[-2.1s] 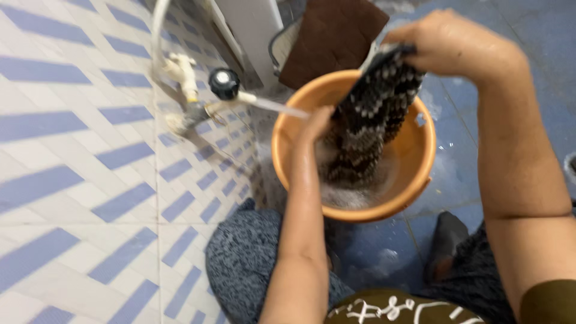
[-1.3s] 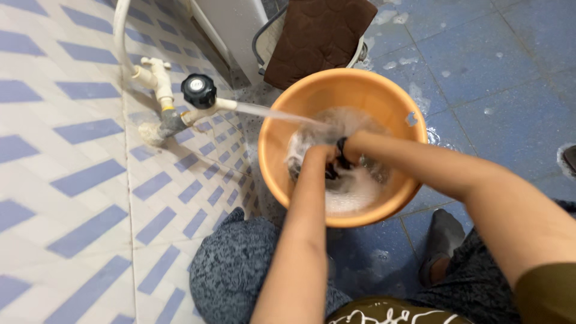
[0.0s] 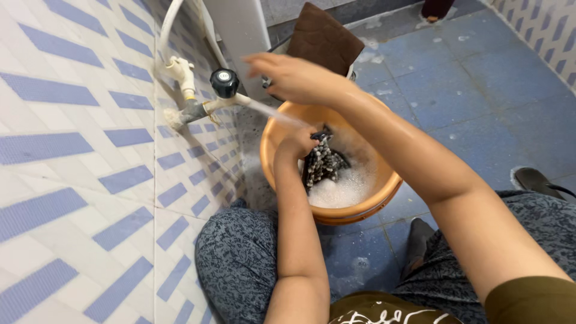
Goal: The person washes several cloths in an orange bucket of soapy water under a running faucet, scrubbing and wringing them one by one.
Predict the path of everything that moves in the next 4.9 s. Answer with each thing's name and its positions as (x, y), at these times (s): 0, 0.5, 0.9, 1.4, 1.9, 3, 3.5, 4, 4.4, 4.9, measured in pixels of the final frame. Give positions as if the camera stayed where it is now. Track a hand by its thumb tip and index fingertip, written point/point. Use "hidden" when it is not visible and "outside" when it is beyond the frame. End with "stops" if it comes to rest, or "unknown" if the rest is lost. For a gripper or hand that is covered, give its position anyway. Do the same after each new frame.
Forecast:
grey zigzag-striped knitted mat: (322, 162) (325, 156) (328, 157) (338, 135) (335, 107) (326, 144) (332, 109) (337, 97) (339, 107) (350, 105)
left hand: (320, 141)/(318, 135) (326, 138)/(328, 130) (332, 127)/(331, 119) (330, 89)/(328, 82) (324, 72)/(319, 65) (334, 131)/(314, 108) (347, 130)/(325, 105) (302, 101)/(302, 93) (323, 93)/(329, 88) (327, 103)/(327, 94)
right hand: (272, 94)/(259, 80) (204, 98)/(223, 68) (206, 82)/(241, 72) (340, 118)/(330, 90) (333, 79)/(341, 69) (340, 100)/(333, 95) (355, 74)/(340, 65) unknown

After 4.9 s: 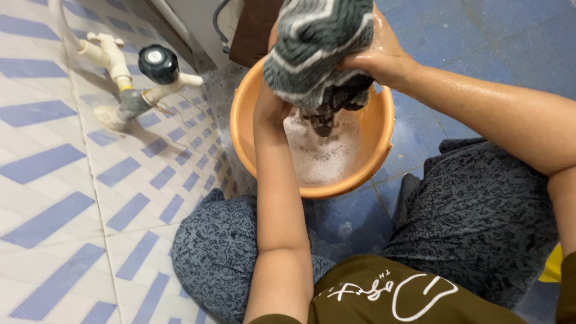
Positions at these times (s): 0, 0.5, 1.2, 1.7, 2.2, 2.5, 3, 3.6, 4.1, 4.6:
grey zigzag-striped knitted mat: (320, 56) (309, 60) outside (133, 48) (169, 69) (161, 57) (168, 57) (139, 88) (145, 70) (145, 70)
left hand: (291, 57)/(289, 45) (305, 66)/(300, 60) (204, 11)/outside (70, 38)/(7, 18) (103, 18)/(107, 9) (99, 7)/(112, 9) outside/(110, 0) outside outside (296, 56)/(285, 45)
right hand: (338, 63)/(338, 15) (321, 56)/(323, 17) outside (131, 31)/outside (170, 20)/outside (178, 22)/outside (185, 26)/outside (182, 79)/(151, 13) (271, 49)/(272, 35) (293, 22)/outside

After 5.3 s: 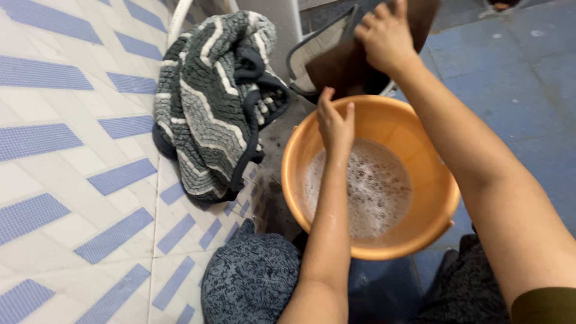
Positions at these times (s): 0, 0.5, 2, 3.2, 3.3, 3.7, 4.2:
brown mat: (369, 50) (382, 123) (365, 175) (381, 199) (371, 199) (357, 204) (355, 190)
left hand: (351, 105)/(335, 91) (336, 108)/(287, 93) (351, 169)/(348, 166) (362, 131)/(343, 108) (358, 165)/(361, 135) (340, 210)/(337, 197) (354, 198)/(348, 187)

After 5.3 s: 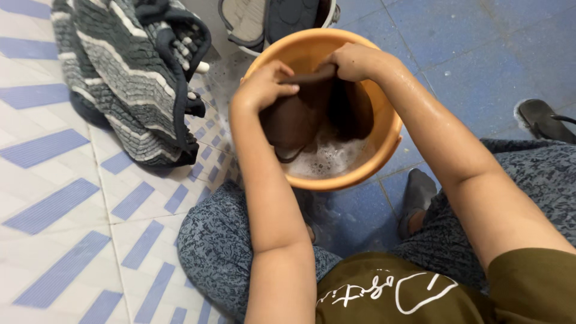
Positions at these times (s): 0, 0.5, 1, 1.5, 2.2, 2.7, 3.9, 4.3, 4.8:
brown mat: (313, 108) (322, 127) (330, 123) (345, 102) (329, 104) (335, 101) (302, 66) (308, 67) (322, 32)
left hand: (297, 89)/(292, 74) (317, 145)/(319, 130) (318, 136)/(314, 109) (336, 112)/(280, 66) (328, 92)/(314, 74) (344, 94)/(327, 81) (311, 82)/(298, 72) (314, 77)/(304, 70) (338, 87)/(319, 58)
right hand: (345, 71)/(321, 72) (344, 130)/(340, 140) (335, 107)/(329, 114) (352, 63)/(321, 68) (321, 92)/(306, 35) (314, 49)/(318, 52) (311, 69)/(311, 57) (317, 64)/(315, 66) (343, 27)/(336, 23)

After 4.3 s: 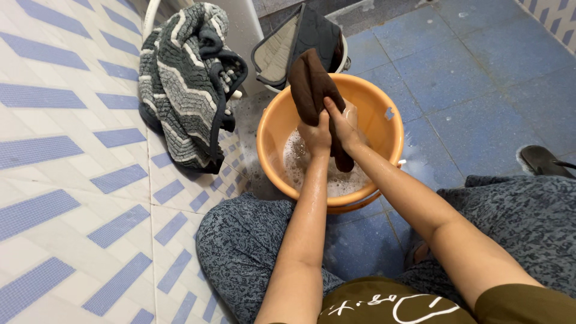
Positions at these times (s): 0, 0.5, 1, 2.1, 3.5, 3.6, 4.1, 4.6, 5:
brown mat: (320, 103) (332, 78) (311, 80) (321, 76) (328, 98) (327, 97) (336, 64) (561, 73) outside
left hand: (324, 111)/(317, 106) (344, 120)/(329, 98) (320, 113)/(308, 103) (329, 108)/(318, 99) (302, 118)/(309, 105) (301, 117)/(309, 103) (325, 96)/(325, 92) (509, 83)/(499, 61) outside
right hand: (327, 100)/(326, 103) (348, 74)/(343, 71) (347, 93)/(332, 93) (342, 84)/(344, 68) (341, 101)/(333, 99) (340, 99)/(332, 98) (349, 72)/(351, 48) outside outside

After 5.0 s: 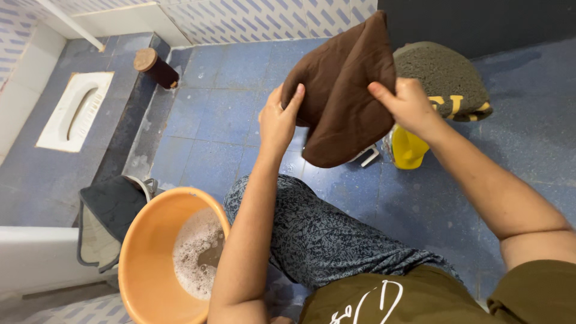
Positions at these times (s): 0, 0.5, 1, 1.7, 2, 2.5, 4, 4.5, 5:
brown mat: (344, 95) (315, 93) (435, 51) (437, 87) (439, 82) (420, 103) hidden hidden hidden
dark grey mat with beige backing: (108, 216) (108, 216) (108, 216) (108, 216) (108, 216) (108, 216) hidden (123, 250) (108, 309)
left hand: (300, 89)/(293, 82) (213, 65)/(225, 62) (362, 18)/(337, 7) (437, 169)/(416, 150) (414, 161)/(413, 146) (244, 158)/(243, 151) (132, 270)/(136, 261) (157, 255)/(120, 269) outside
right hand: (372, 90)/(388, 99) (370, 55)/(356, 57) unknown

